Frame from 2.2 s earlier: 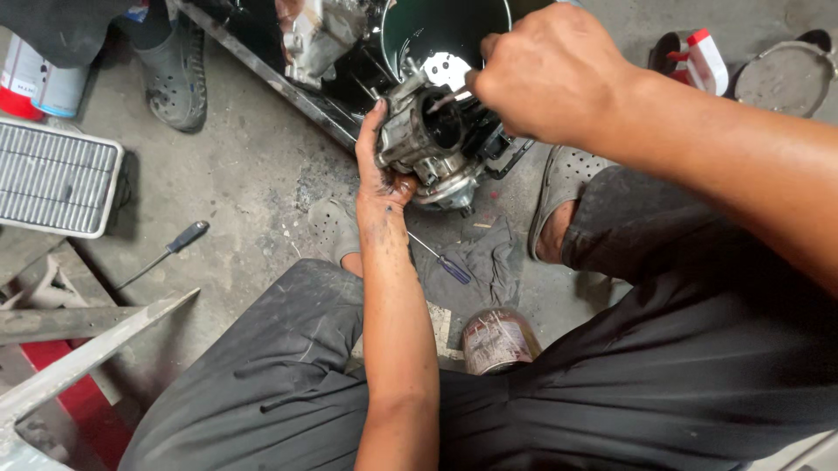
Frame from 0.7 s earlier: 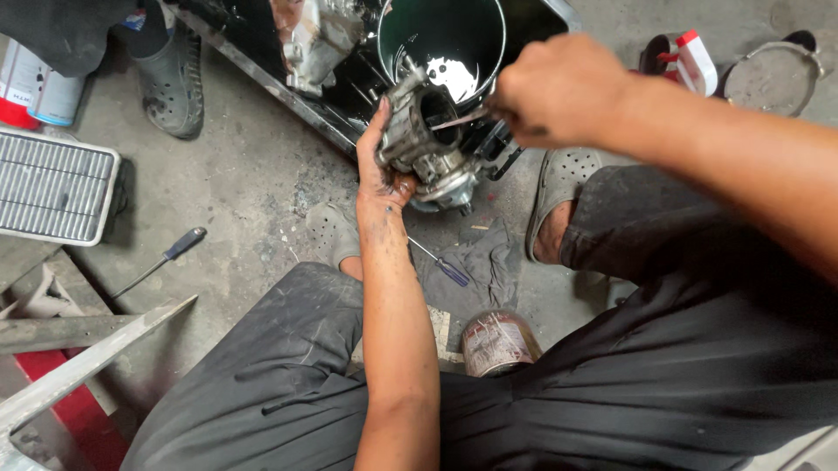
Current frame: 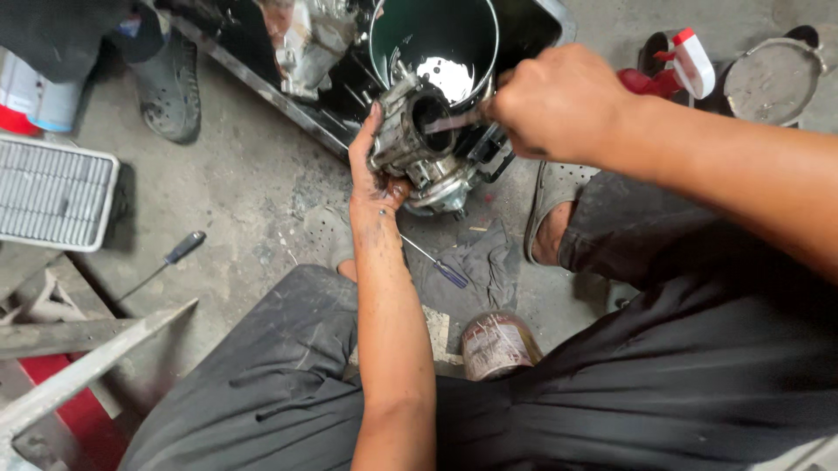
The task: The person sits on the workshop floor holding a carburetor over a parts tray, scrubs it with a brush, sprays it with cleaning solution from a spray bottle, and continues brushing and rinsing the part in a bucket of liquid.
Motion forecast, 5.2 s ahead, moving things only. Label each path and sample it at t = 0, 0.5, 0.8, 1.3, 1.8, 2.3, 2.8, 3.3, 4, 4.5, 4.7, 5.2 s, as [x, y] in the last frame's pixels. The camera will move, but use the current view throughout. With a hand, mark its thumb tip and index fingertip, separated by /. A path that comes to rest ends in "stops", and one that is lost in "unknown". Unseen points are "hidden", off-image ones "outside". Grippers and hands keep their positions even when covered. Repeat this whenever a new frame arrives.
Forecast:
pink toothbrush: [469, 119] [467, 124] [461, 103] [460, 122] [446, 127] [468, 119] [455, 125] [471, 126] [446, 111] [450, 115] [447, 109] [452, 106]
right hand: [523, 112]/[499, 99] [518, 121]/[510, 105] [519, 123]/[512, 109] [519, 129]/[512, 115] [505, 130]/[507, 124] [519, 137]/[524, 120] [527, 134]/[533, 128] [505, 127]/[515, 118] [514, 117]/[504, 99] [514, 114]/[491, 96] [512, 112]/[482, 94] [518, 111]/[491, 97]

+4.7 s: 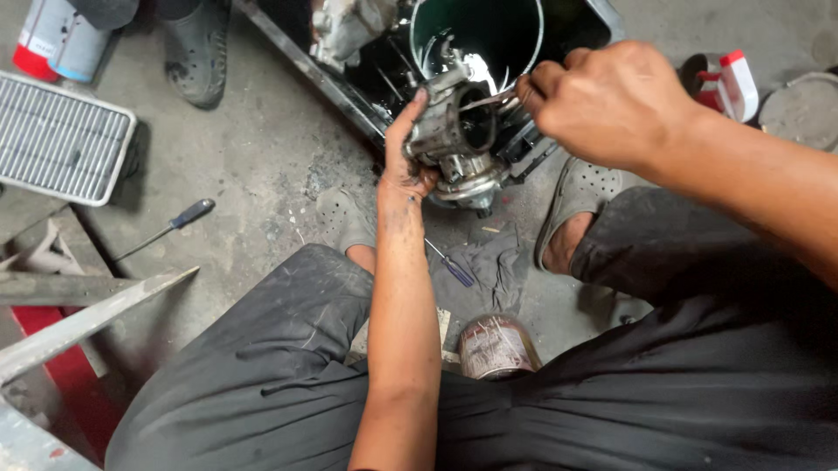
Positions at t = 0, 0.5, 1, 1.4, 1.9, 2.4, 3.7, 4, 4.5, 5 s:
pink toothbrush: [498, 98] [503, 96] [500, 114] [496, 116] [497, 118] [477, 121] [508, 121] [506, 103] [506, 108] [502, 115]
right hand: [564, 109]/[536, 87] [571, 109]/[544, 92] [565, 130]/[568, 120] [564, 119]/[568, 117] [560, 122]/[562, 117] [538, 125]/[538, 126] [566, 119]/[548, 101] [576, 123]/[552, 101] [574, 119]/[543, 95] [554, 122]/[538, 99]

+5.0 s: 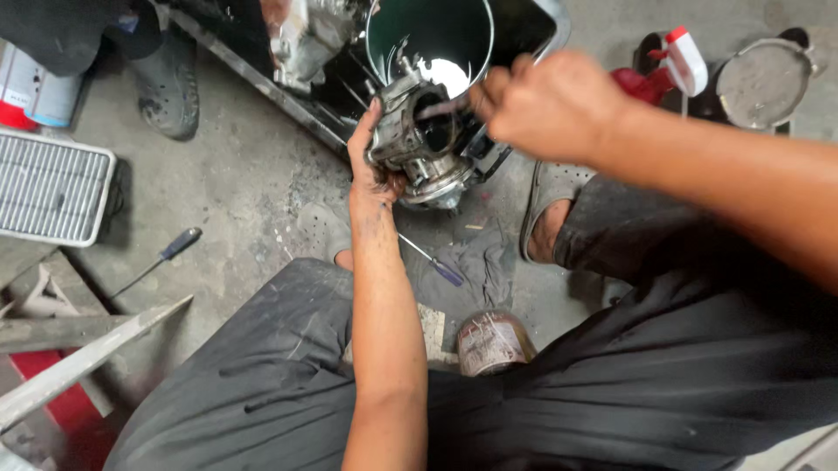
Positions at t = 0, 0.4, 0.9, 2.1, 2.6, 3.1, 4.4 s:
metal carburetor: [419, 137] [419, 142] [416, 141] [417, 141] [418, 139] [419, 141] [419, 168]
pink toothbrush: [454, 105] [448, 95] [445, 100] [460, 117] [453, 104] [469, 114] hidden
left hand: [372, 101]/[403, 95] [373, 101]/[404, 94] [372, 104]/[400, 95] [369, 105]/[398, 98] [371, 105]/[400, 96] [376, 104]/[404, 96] [373, 150]/[405, 137]
right hand: [503, 105]/[486, 85] [502, 110]/[496, 93] [497, 118]/[494, 104] [506, 107]/[495, 95] [513, 109]/[502, 100] [537, 113]/[499, 91] [436, 65]/[434, 56]

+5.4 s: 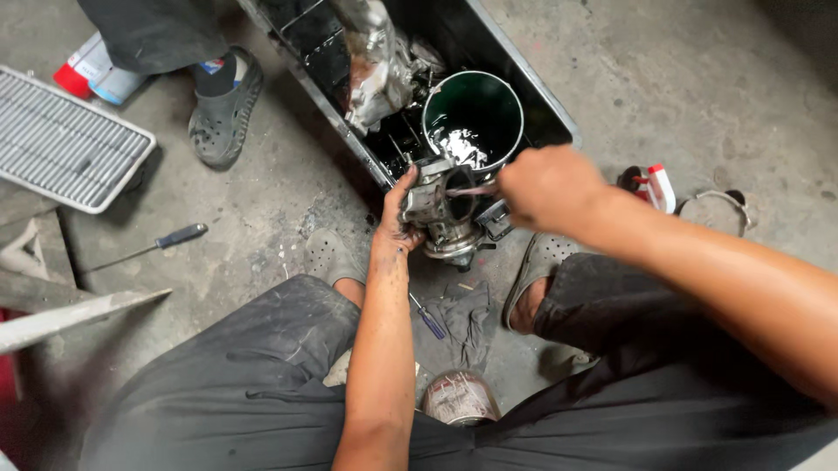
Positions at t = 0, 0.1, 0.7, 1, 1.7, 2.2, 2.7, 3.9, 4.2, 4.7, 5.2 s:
pink toothbrush: [479, 191] [484, 181] [488, 183] [479, 185] [475, 177] [469, 188] [477, 180] [476, 176] [490, 176] [502, 190] [466, 131]
left hand: [412, 166]/[435, 170] [413, 166]/[438, 171] [412, 165]/[440, 172] [413, 165]/[439, 170] [410, 168]/[437, 173] [404, 170]/[432, 174] [399, 171]/[431, 175] [404, 171]/[435, 175] [403, 170]/[432, 171] [395, 170]/[424, 172] [395, 183]/[425, 182]
right hand: [521, 212]/[528, 204] [522, 199]/[528, 197] [516, 200]/[518, 196] [512, 199]/[513, 194] [509, 197]/[497, 181] [509, 210]/[517, 199] [507, 210]/[518, 202] [517, 200]/[514, 183] [524, 192]/[530, 185] [541, 191]/[540, 186] [491, 149]/[495, 139]

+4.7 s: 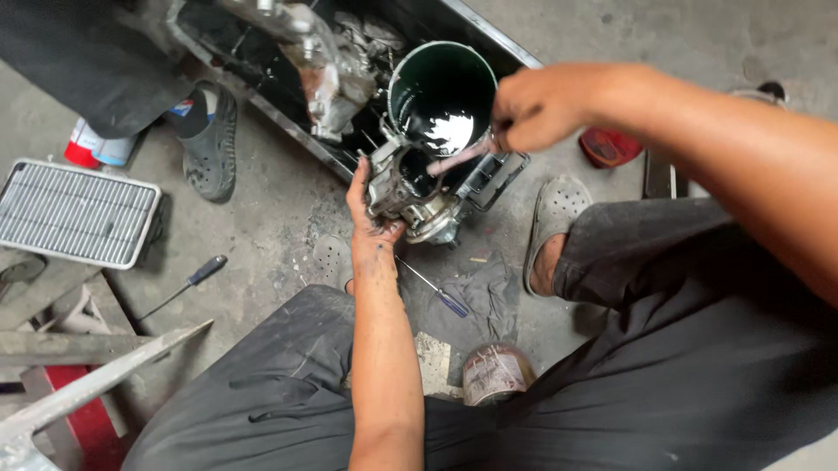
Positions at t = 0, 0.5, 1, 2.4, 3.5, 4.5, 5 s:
metal carburetor: [411, 187] [415, 199] [419, 202] [430, 185] stops
pink toothbrush: [466, 154] [426, 100] hidden [465, 167] [453, 166] [454, 180] [456, 195]
left hand: [362, 160]/[394, 154] [368, 173]/[399, 164] [376, 176]/[409, 168] [397, 157]/[430, 156] stops
right hand: [506, 145]/[509, 139] [456, 112]/[459, 100] [442, 116]/[443, 114] [511, 175]/[479, 166] [498, 177]/[461, 170] [504, 211]/[465, 177] [493, 206]/[462, 189]

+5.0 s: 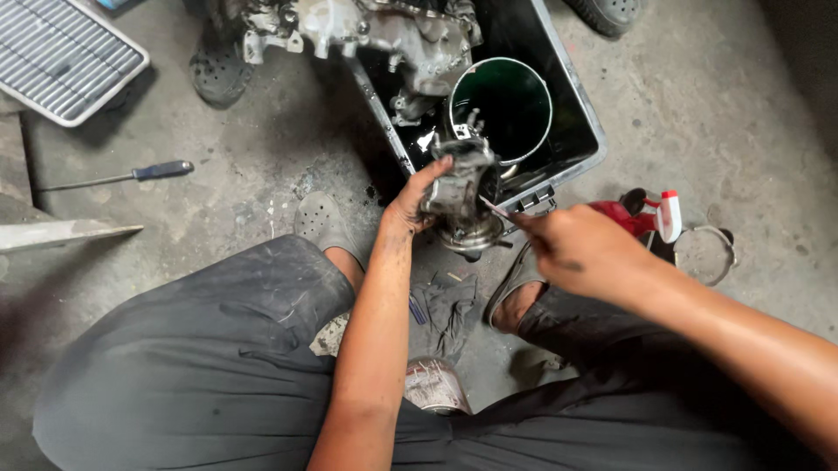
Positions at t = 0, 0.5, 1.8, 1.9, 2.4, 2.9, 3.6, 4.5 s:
metal carburetor: [462, 192] [464, 188] [465, 193] [465, 196] [463, 199] [464, 197] [468, 186] [489, 154]
pink toothbrush: [505, 215] [513, 196] [514, 209] [510, 216] [513, 205] [508, 206] [531, 182] [543, 108]
left hand: [445, 156]/[470, 165] [446, 152]/[471, 166] [448, 159]/[473, 165] [448, 161]/[473, 163] [447, 166]/[468, 156] [448, 164]/[471, 158] [451, 145]/[475, 155] [484, 129]/[453, 132]
right hand: [538, 239]/[511, 212] [549, 230]/[524, 203] [580, 229]/[523, 203] [574, 228]/[525, 208] [574, 219]/[517, 202] [573, 217]/[518, 200] [580, 207]/[544, 187] [495, 187]/[532, 142]

